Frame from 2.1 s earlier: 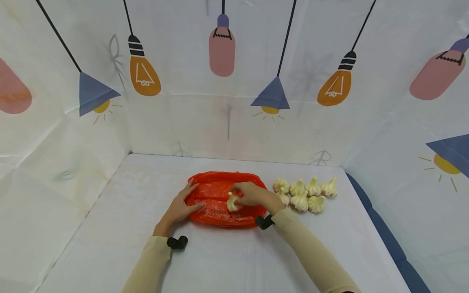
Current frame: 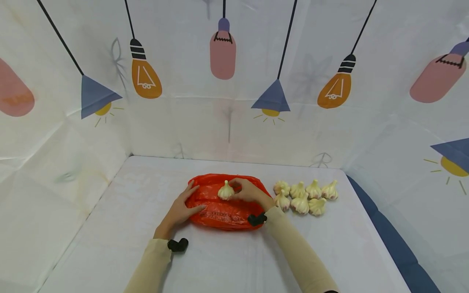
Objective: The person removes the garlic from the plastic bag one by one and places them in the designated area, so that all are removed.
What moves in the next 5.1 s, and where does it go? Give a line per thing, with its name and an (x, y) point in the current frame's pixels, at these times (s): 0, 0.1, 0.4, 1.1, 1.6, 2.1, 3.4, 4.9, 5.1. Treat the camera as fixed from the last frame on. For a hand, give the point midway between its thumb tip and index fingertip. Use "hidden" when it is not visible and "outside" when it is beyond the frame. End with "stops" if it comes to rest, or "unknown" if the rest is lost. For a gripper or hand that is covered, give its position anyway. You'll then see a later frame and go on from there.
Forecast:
white garlic bulb: (226, 192) (226, 192) (226, 191) (226, 190) (230, 187) (237, 185) (267, 181) (321, 194) (326, 195)
right hand: (227, 193) (227, 193) (227, 193) (229, 192) (233, 190) (240, 188) (273, 184) (329, 199) (333, 199)

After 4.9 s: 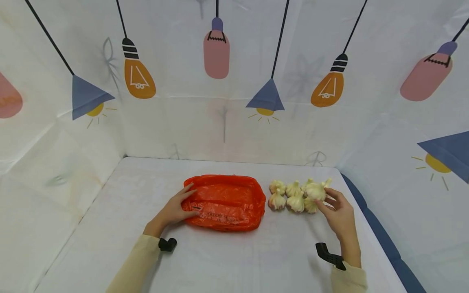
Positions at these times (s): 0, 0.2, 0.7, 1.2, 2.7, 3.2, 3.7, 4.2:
white garlic bulb: (316, 192) (320, 193) (327, 194) (333, 198) (329, 206) (329, 205) (328, 205) hidden
right hand: (323, 197) (327, 196) (335, 199) (340, 202) (337, 211) stops

